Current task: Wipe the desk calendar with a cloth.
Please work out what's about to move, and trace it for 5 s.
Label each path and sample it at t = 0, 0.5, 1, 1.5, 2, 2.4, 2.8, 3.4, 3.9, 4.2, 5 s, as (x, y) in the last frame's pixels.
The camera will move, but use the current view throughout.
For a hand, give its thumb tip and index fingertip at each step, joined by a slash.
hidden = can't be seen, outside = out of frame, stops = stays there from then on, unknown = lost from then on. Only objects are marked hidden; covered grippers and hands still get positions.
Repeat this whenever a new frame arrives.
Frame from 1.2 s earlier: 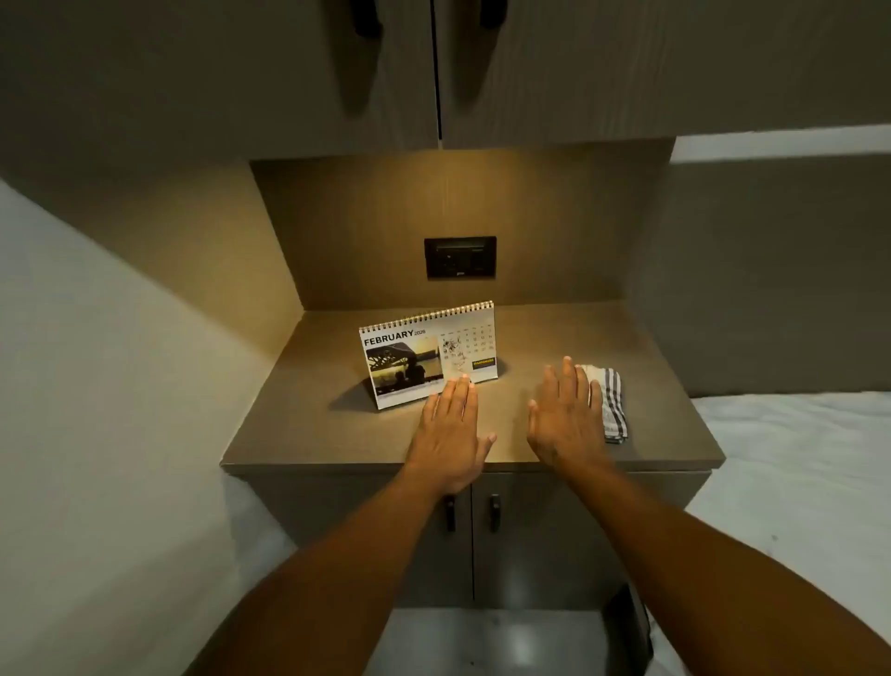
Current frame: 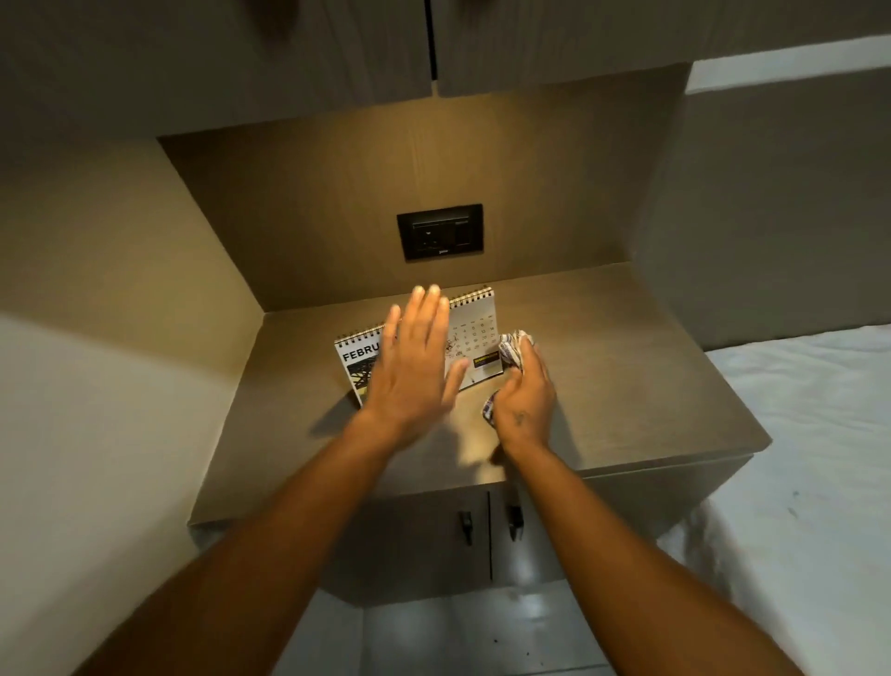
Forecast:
white cloth with dark stripes: (508, 371) (463, 344) (466, 335) (458, 344) (432, 369) (405, 389) (446, 361) (449, 341) (447, 346) (404, 368) (442, 385)
left hand: (466, 357)/(441, 296) (425, 322)/(426, 295) stops
right hand: (517, 371)/(526, 334) (469, 348)/(489, 320) (472, 342)/(495, 312) (463, 351)/(488, 323) (444, 372)/(470, 349) (410, 392)/(436, 371) (454, 362)/(475, 340) (458, 346)/(479, 323) (460, 348)/(480, 324) (416, 372)/(431, 342) (454, 366)/(455, 368)

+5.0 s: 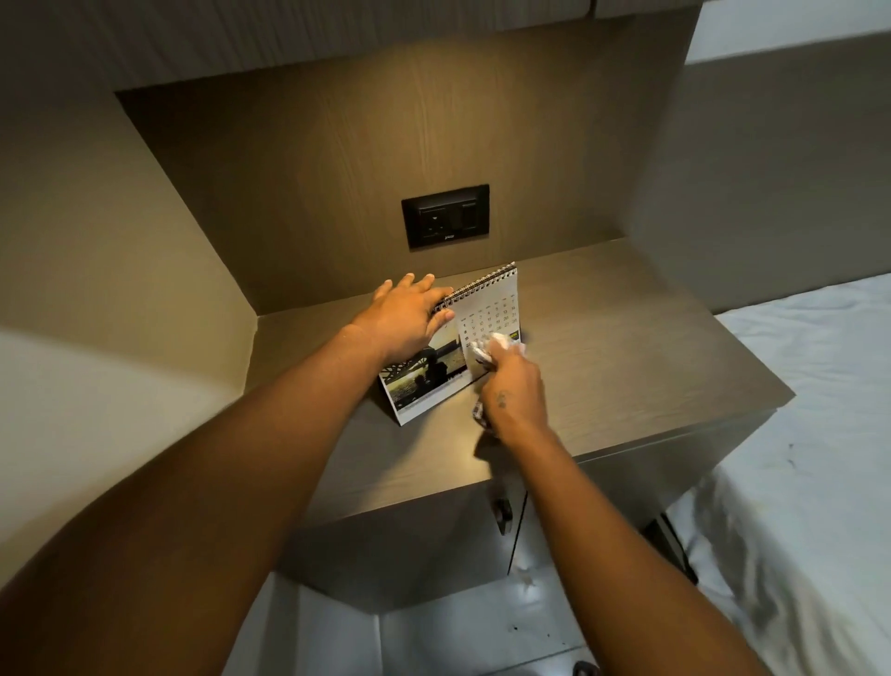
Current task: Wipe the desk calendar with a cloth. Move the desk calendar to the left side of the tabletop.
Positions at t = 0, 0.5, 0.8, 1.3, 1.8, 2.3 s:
spiral-bound desk calendar: (451, 343) (452, 347) (451, 346) (339, 352) (321, 345) (314, 347)
white cloth with dark stripes: (489, 371) (566, 401) (573, 392) stops
left hand: (451, 312)/(448, 285) (438, 264)/(384, 225) (382, 307)/(381, 348) (247, 307)/(257, 338) (229, 307)/(228, 327) (500, 402)/(463, 371)
right hand: (488, 352)/(485, 354) (523, 358)/(541, 330) (509, 263)/(507, 298) (386, 286)/(388, 308) (356, 275)/(373, 298) (514, 384)/(531, 357)

